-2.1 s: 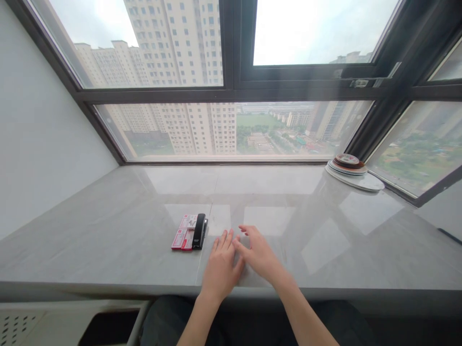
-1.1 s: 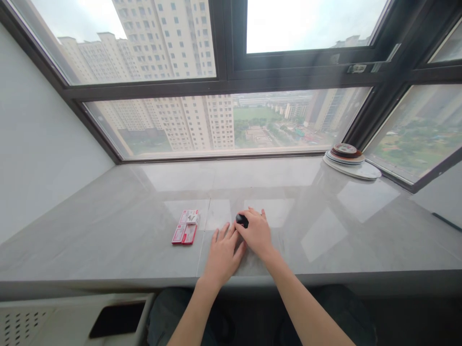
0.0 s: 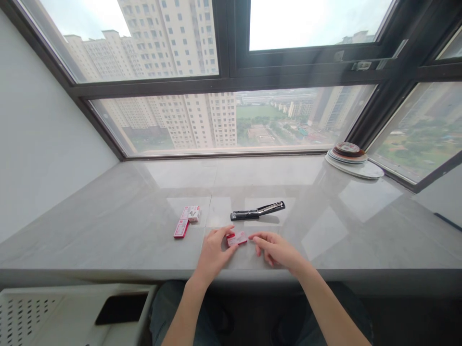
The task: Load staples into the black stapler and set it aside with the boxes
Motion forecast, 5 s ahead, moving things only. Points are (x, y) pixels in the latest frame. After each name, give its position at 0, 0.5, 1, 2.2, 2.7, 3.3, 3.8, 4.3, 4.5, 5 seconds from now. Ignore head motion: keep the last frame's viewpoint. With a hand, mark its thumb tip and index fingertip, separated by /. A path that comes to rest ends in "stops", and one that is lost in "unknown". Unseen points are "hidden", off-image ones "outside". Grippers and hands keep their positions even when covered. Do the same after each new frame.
black stapler: (258, 211) (258, 211) (258, 211) (264, 219) (263, 219) (263, 220) (264, 221) (249, 222) (253, 222) (268, 223)
pink staple box: (238, 238) (255, 235) (246, 234) (252, 242) (252, 242) (252, 242) (252, 242) (252, 242) (252, 242) (239, 237)
left hand: (234, 244)/(235, 227) (245, 243)/(246, 224) (245, 243)/(246, 225) (244, 231)/(242, 224) (244, 232)/(242, 225) (244, 232)/(242, 225) (244, 231)/(243, 224) (245, 231)/(243, 223) (235, 229)/(239, 220) (238, 246)/(245, 228)
right hand: (255, 237)/(255, 244) (265, 231)/(268, 232) (254, 236)/(253, 237) (250, 224)/(247, 224) (248, 224)/(245, 225) (252, 230)/(249, 226) (276, 224)/(274, 224) (254, 224)/(253, 220) (258, 224)/(258, 221) (270, 222)/(267, 218)

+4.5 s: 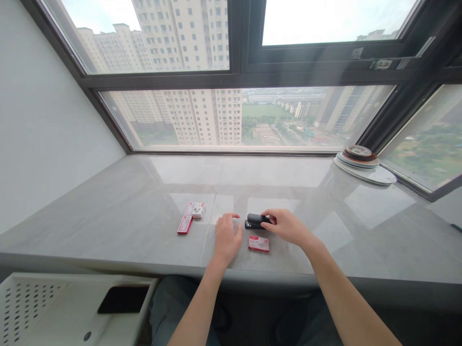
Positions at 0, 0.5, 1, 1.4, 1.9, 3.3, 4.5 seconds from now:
black stapler: (258, 222) (274, 224) (263, 229) (264, 228) (264, 229) stops
pink staple box: (258, 244) (245, 238) (256, 240) (256, 240) (256, 240) hidden (254, 249)
pink staple box: (185, 224) (185, 224) (185, 224) (208, 238) (256, 237) (254, 244) (254, 245)
pink staple box: (191, 210) (191, 210) (191, 210) (191, 210) (191, 210) (255, 237) (254, 237)
small white patterned box: (198, 210) (198, 210) (198, 210) (198, 210) (198, 210) (198, 210) (243, 219)
left hand: (240, 228)/(244, 219) (242, 246)/(251, 228) (227, 231)/(224, 221) (213, 244)/(208, 226) (260, 252)/(261, 231) (262, 254)/(261, 226) (242, 215)/(241, 216)
right hand: (264, 224)/(264, 222) (277, 223)/(273, 219) (266, 230)/(265, 222) (266, 230)/(268, 220) (267, 232)/(264, 225) (265, 232)/(263, 227) (260, 252)/(258, 234)

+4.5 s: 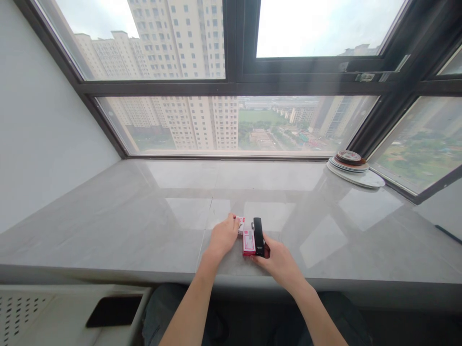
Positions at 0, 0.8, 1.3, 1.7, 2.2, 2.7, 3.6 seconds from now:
black stapler: (258, 236) (260, 236) (269, 237) (285, 236) (286, 236) (284, 236) (350, 219)
pink staple box: (249, 254) (253, 256) (263, 254) (271, 253) (281, 252) hidden hidden
pink staple box: (249, 250) (252, 252) (261, 251) (268, 250) (277, 249) hidden hidden
pink staple box: (249, 241) (252, 244) (262, 244) (279, 242) (277, 241) (277, 242) (345, 226)
small white patterned box: (239, 224) (245, 226) (255, 225) (270, 217) (272, 221) (270, 224) (331, 210)
left hand: (238, 220)/(237, 221) (245, 224)/(242, 221) (256, 233)/(254, 231) (271, 227)/(269, 228) (269, 216)/(264, 226) (271, 232)/(270, 226) (342, 216)/(336, 216)
right hand: (256, 257)/(253, 238) (257, 259)/(254, 238) (267, 259)/(263, 241) (284, 257)/(278, 238) (284, 257)/(279, 239) (283, 257)/(278, 243) (346, 236)/(345, 233)

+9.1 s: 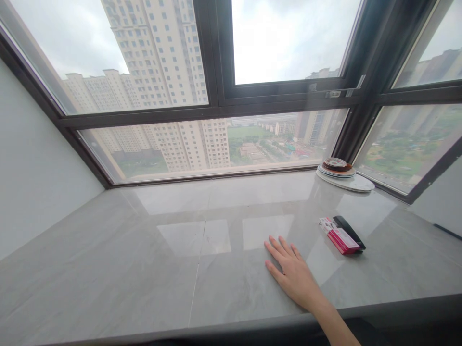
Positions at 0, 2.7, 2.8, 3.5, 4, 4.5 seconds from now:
black stapler: (349, 233) (349, 233) (349, 233) (341, 234) (259, 247) (276, 252)
pink staple box: (341, 247) (341, 247) (341, 247) (334, 249) (250, 265) hidden
pink staple box: (342, 244) (342, 244) (342, 244) (334, 245) (250, 259) (233, 259)
pink staple box: (345, 238) (345, 238) (345, 238) (335, 239) (249, 252) (233, 253)
small white patterned box: (326, 224) (326, 224) (326, 224) (322, 226) (248, 237) (239, 235)

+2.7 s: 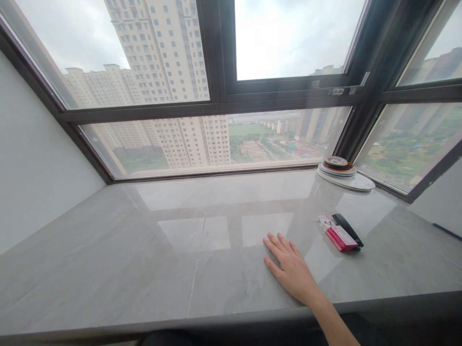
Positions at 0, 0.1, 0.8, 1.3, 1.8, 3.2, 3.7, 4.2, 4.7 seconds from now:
black stapler: (348, 231) (348, 231) (339, 231) (257, 243) (274, 248) (270, 252) (241, 258) (259, 255) (259, 255)
pink staple box: (339, 245) (339, 245) (331, 246) (248, 259) hidden (239, 257) (245, 283) stops
pink staple box: (341, 242) (341, 242) (331, 242) (248, 254) (231, 253) (180, 263) stops
pink staple box: (344, 236) (344, 236) (332, 236) (247, 247) (232, 248) (191, 240) stops
small white patterned box: (325, 222) (325, 222) (319, 223) (246, 232) (237, 228) stops

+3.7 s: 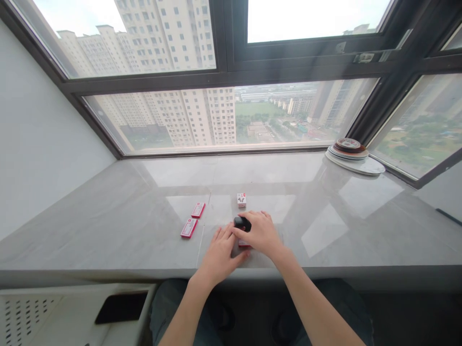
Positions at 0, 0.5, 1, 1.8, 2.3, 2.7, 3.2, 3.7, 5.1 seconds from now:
black stapler: (243, 224) (260, 223) stops
pink staple box: (244, 244) (244, 244) (243, 242) (237, 241) (234, 242) (234, 243) (240, 242) (240, 244) (249, 240)
left hand: (247, 251)/(248, 228) (236, 250)/(242, 235) (239, 250)/(240, 239) (239, 250)/(239, 236) (238, 250)/(238, 236) (238, 250)/(239, 230) (237, 250)/(237, 239) (237, 249)/(238, 241) (240, 237)/(242, 242)
right hand: (236, 227)/(238, 220) (292, 216)/(283, 216) (252, 237)/(256, 244) (240, 224)/(240, 225) (237, 225)/(237, 227) (233, 226)/(234, 228) (253, 243)/(251, 246) (248, 246)/(243, 248) (264, 237)/(266, 241)

